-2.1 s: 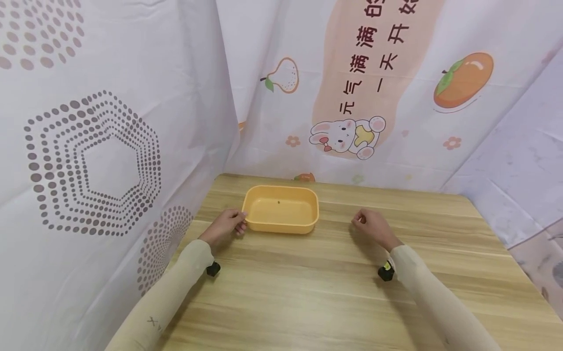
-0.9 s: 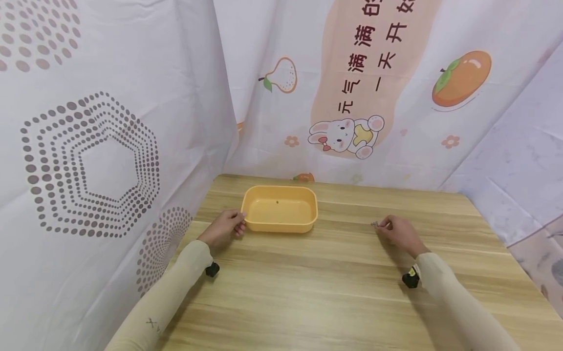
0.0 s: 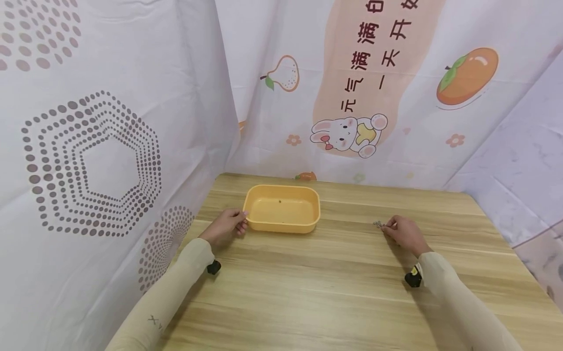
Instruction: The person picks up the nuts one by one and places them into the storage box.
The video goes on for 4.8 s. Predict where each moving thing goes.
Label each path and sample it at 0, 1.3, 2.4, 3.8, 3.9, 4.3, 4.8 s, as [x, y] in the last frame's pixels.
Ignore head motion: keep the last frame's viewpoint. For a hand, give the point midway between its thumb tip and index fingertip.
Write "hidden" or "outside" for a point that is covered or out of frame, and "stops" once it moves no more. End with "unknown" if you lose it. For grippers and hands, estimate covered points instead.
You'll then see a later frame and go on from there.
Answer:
right hand: [386, 231] [383, 228] [384, 229] [378, 222] [377, 222] [376, 220] [374, 218]

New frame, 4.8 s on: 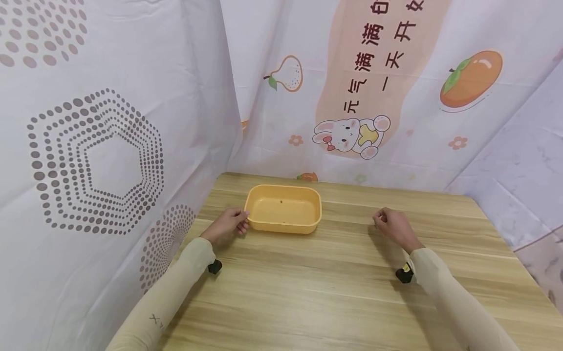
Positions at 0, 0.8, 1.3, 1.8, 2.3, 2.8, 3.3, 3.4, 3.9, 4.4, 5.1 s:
small metal nut: [374, 217] [367, 216] [364, 214] [361, 213] [360, 213] [359, 213] [355, 212] [354, 212] [347, 209] [343, 207] [337, 207]
right hand: [375, 219] [370, 217] [366, 216] [362, 215] [360, 213] [358, 213] [354, 212] [353, 211] [349, 210] [345, 209] [337, 209]

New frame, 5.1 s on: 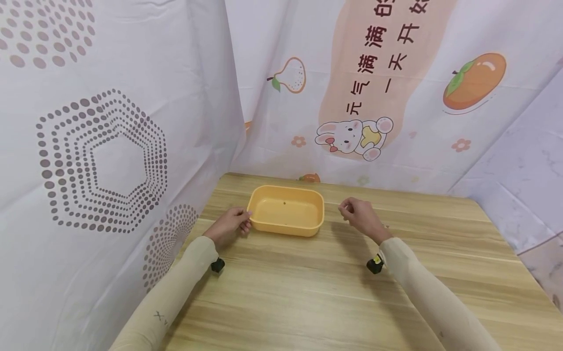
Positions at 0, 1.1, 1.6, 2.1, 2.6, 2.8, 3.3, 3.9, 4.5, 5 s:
small metal nut: [339, 208] [330, 207] [325, 210] [322, 210] [319, 210] [320, 211] [287, 221] stops
right hand: [339, 210] [329, 210] [324, 210] [321, 212] [318, 214] [318, 215] [320, 215] [328, 215] [344, 219] [356, 223]

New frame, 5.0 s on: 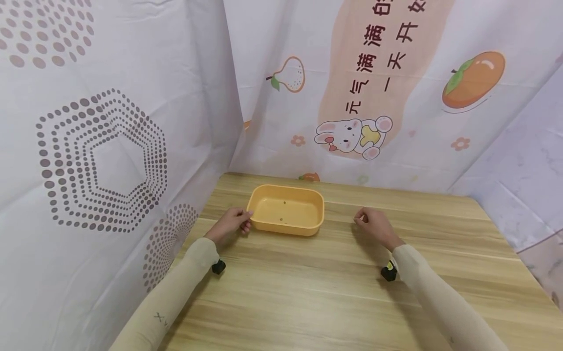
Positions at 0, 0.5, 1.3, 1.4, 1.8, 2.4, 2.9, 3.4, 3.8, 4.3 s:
right hand: [356, 222] [368, 224] [383, 230] [384, 230] stops

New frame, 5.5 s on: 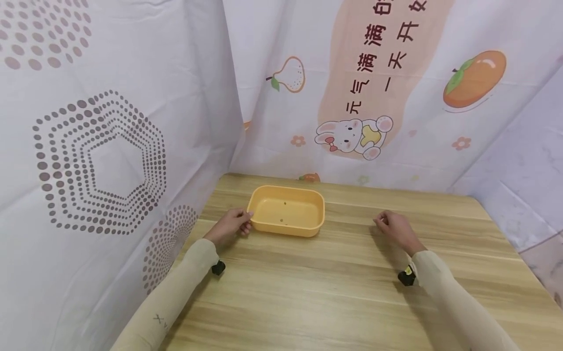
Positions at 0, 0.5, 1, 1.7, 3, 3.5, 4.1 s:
small metal nut: [374, 220] [371, 219] [366, 218] [361, 216] [351, 213] [347, 213] [343, 212]
right hand: [376, 221] [373, 221] [368, 219] [362, 218] [352, 215] [348, 214] [344, 213]

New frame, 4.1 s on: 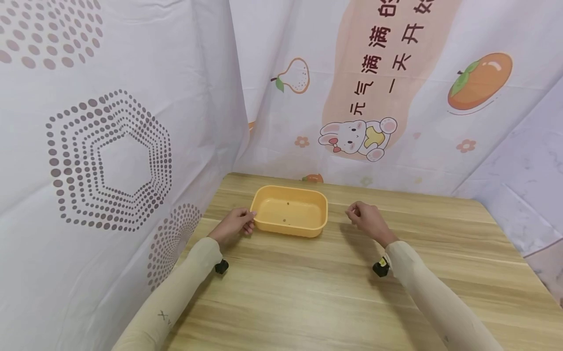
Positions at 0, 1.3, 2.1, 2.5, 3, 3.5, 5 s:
small metal nut: [346, 213] [337, 212] [332, 212] [327, 212] [325, 212] [325, 214] hidden
right hand: [347, 214] [336, 212] [330, 213] [327, 214] [325, 215] [324, 216] [341, 218]

